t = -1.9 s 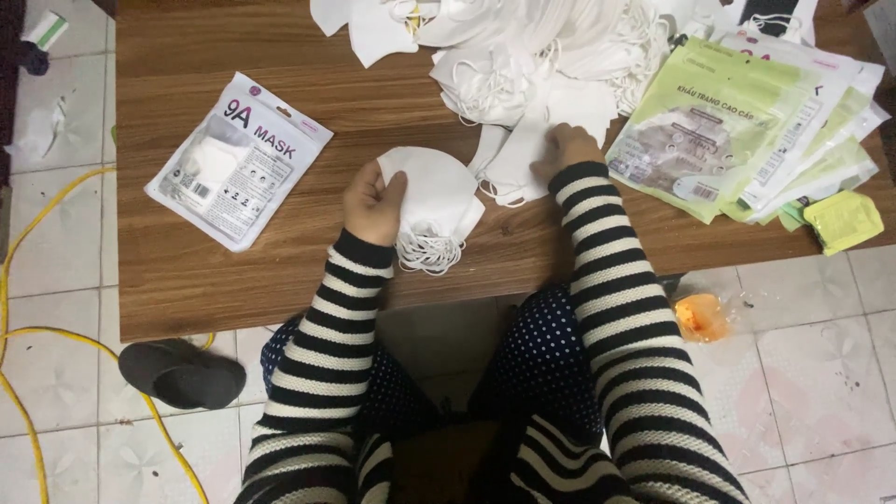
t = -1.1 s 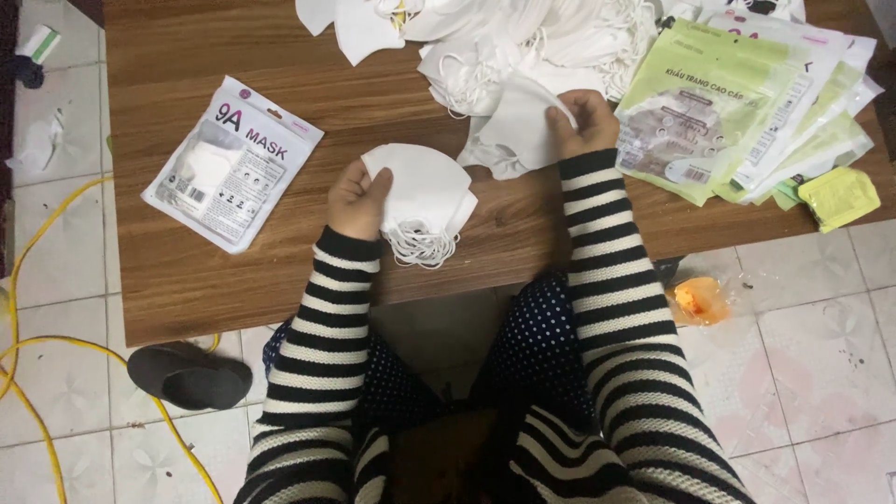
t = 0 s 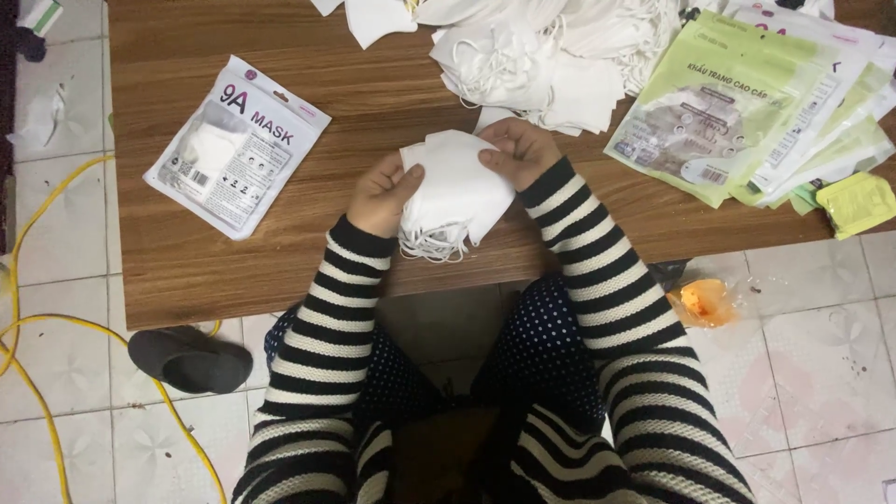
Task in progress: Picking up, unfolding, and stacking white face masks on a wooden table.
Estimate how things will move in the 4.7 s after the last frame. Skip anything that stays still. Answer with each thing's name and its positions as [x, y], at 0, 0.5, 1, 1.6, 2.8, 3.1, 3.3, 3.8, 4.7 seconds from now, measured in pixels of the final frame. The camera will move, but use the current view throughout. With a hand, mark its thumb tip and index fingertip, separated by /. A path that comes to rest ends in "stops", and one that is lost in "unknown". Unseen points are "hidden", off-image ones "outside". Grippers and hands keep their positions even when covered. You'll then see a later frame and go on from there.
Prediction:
stack of white face masks: [428, 213] [426, 210] [408, 214] [357, 211] [373, 207] [372, 214] [374, 218] [374, 218] [427, 203]
small bunch of white face masks: hidden hidden hidden hidden [407, 162] [413, 161] [394, 151] [376, 151] [327, 133]
white face mask: [462, 182] [465, 178] [432, 166] [398, 158] hidden hidden hidden hidden hidden
white face mask: [496, 119] [496, 119] [496, 119] [494, 141] hidden hidden hidden hidden hidden
left hand: [417, 165]/[422, 157] [412, 162]/[420, 153] [398, 161]/[395, 142] [365, 155]/[368, 135] [375, 149]/[373, 149] [371, 150]/[375, 149] [352, 142]/[354, 142] [315, 143]/[327, 136] [256, 133]/[255, 150]
right hand: [480, 154]/[483, 137] [485, 148]/[488, 139] [498, 126]/[498, 123] [504, 159]/[518, 143] unknown

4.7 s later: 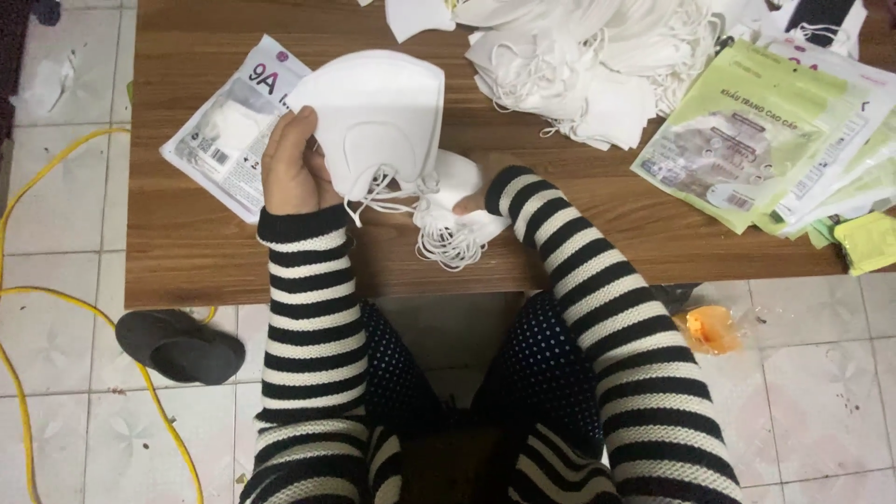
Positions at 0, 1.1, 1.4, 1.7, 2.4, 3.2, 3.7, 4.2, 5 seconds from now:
stack of white face masks: [455, 203] [551, 152] stops
small bunch of white face masks: [375, 123] [432, 166] [448, 176] [454, 176] [453, 173] [449, 170] [450, 170] [447, 170] [430, 166]
white face mask: hidden [480, 181] [467, 183] [457, 176] hidden hidden hidden hidden hidden
white face mask: hidden hidden hidden hidden hidden hidden hidden [540, 135] [488, 169]
left hand: [305, 115]/[303, 133] [419, 150]/[423, 147] [435, 152]/[437, 149] [427, 151]/[429, 150] [422, 146]/[425, 146] [416, 144]/[420, 143] stops
right hand: [452, 212]/[472, 171] [494, 169]/[496, 162] [477, 169]/[481, 167] [500, 146]/[505, 135] [565, 138]/[571, 108] [553, 145]/[568, 113] [552, 147]/[568, 115] [561, 136]/[568, 110] [498, 142]/[509, 130]

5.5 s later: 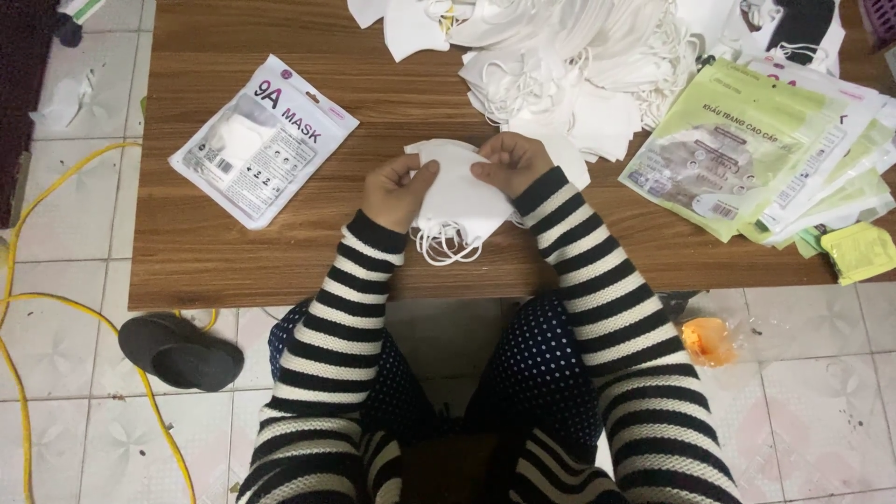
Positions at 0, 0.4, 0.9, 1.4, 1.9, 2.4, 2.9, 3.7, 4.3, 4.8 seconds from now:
small bunch of white face masks: [454, 190] [463, 194] [449, 190] [433, 187] [437, 183] [375, 133] [377, 135] [400, 150] [439, 177] [441, 176]
white face mask: hidden hidden [529, 152] [478, 179] [441, 179] [375, 133] [377, 135] [400, 150] hidden hidden
white face mask: hidden hidden hidden hidden hidden hidden hidden [525, 130] [454, 181] [444, 176]
left hand: [431, 164]/[433, 163] [435, 167]/[437, 168] [425, 163]/[425, 160] [417, 157]/[424, 154] [414, 155]/[410, 144] [317, 126]/[320, 120] [322, 125]/[321, 118] [355, 130]/[357, 128] [414, 150]/[417, 142] [410, 150]/[413, 143]
right hand: [473, 168]/[482, 158] [537, 161]/[559, 129] [551, 135]/[557, 125] [489, 154]/[496, 142] [467, 156]/[469, 150] [435, 196]/[451, 147] [443, 187]/[452, 156] [556, 116]/[557, 110] [473, 166]/[479, 157] [507, 138]/[508, 130]

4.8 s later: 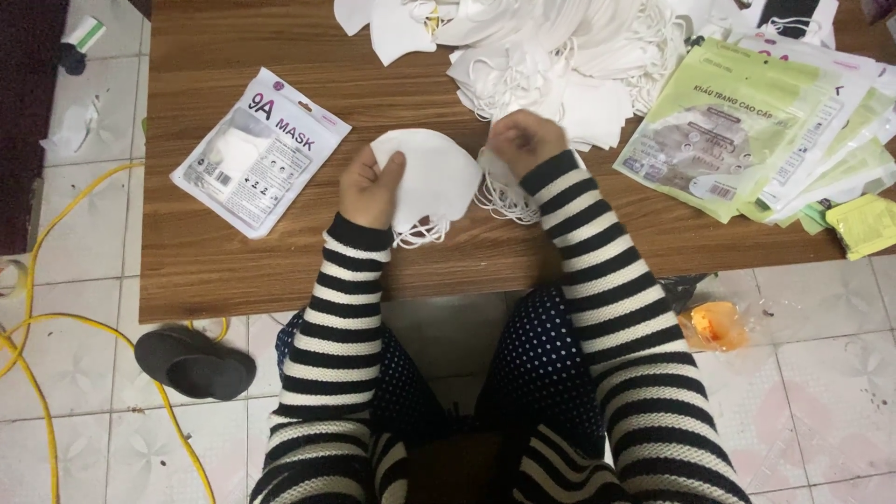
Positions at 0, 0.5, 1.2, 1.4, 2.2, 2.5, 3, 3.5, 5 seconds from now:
small bunch of white face masks: [428, 178] [420, 175] [409, 175] [431, 185] [439, 190] [435, 186] [430, 176] [416, 167] [426, 175]
white face mask: hidden [516, 147] [471, 178] [448, 195] [443, 190] [436, 186] hidden hidden hidden
left hand: [396, 154]/[398, 148] [386, 151]/[387, 143] [391, 154]/[389, 138] [403, 159]/[407, 148] [420, 163]/[419, 147] [409, 157]/[386, 115] [404, 164]/[416, 150] [401, 158]/[405, 146] [410, 154]/[414, 154]
right hand: [493, 136]/[493, 128] [528, 156]/[541, 127] [479, 154]/[483, 137] [454, 171]/[459, 157] [442, 173]/[450, 145] [441, 190]/[451, 148] [498, 141]/[506, 117] [523, 155]/[529, 119] [521, 158]/[535, 122]

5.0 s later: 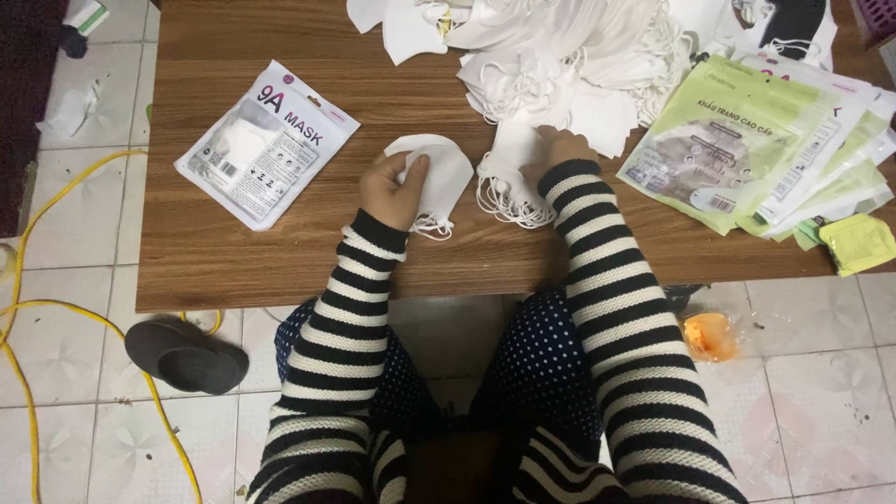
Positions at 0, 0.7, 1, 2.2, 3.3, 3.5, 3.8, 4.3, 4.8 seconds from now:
white face mask: hidden [516, 152] [515, 155] [457, 197] [445, 184] hidden hidden hidden hidden
right hand: [527, 167]/[541, 133] [534, 167]/[544, 138] [535, 149]/[540, 132] [463, 175]/[466, 169] [538, 158]/[539, 134] [537, 160]/[539, 135] [535, 169]/[541, 142] [528, 168]/[538, 145] [513, 139]/[521, 122]

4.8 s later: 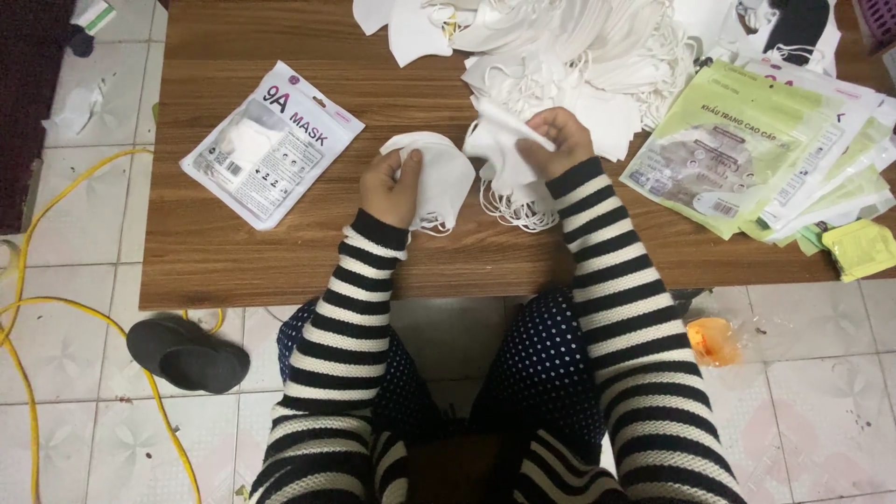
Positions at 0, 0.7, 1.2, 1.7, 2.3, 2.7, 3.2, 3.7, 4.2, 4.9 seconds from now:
small bunch of white face masks: [435, 178] [448, 185] [446, 185] [448, 186] [436, 188] [440, 196] [444, 194] [445, 192] [443, 184] [443, 196]
white face mask: [505, 143] [456, 182] [449, 182] hidden hidden hidden hidden hidden hidden hidden
white face mask: hidden hidden hidden [521, 158] [484, 162] [461, 186] [466, 180] [466, 182] [460, 177] hidden
white face mask: hidden hidden hidden hidden hidden hidden hidden [520, 153] [517, 131] [471, 191]
left hand: [412, 152]/[419, 152] [417, 154]/[425, 156] [420, 164]/[423, 155] [418, 163]/[420, 122] [421, 152]/[425, 149] [431, 164]/[435, 167] [423, 163]/[426, 171] [423, 163]/[426, 174] [420, 161]/[421, 168] [425, 166]/[430, 171]
right hand: [517, 139]/[525, 122] [467, 179]/[469, 153] [529, 157]/[538, 130] [538, 171]/[548, 129] [494, 158]/[498, 149] [470, 183]/[474, 174] [525, 174]/[539, 146] [537, 162]/[540, 145] [544, 112]/[548, 111] [483, 166]/[489, 159]

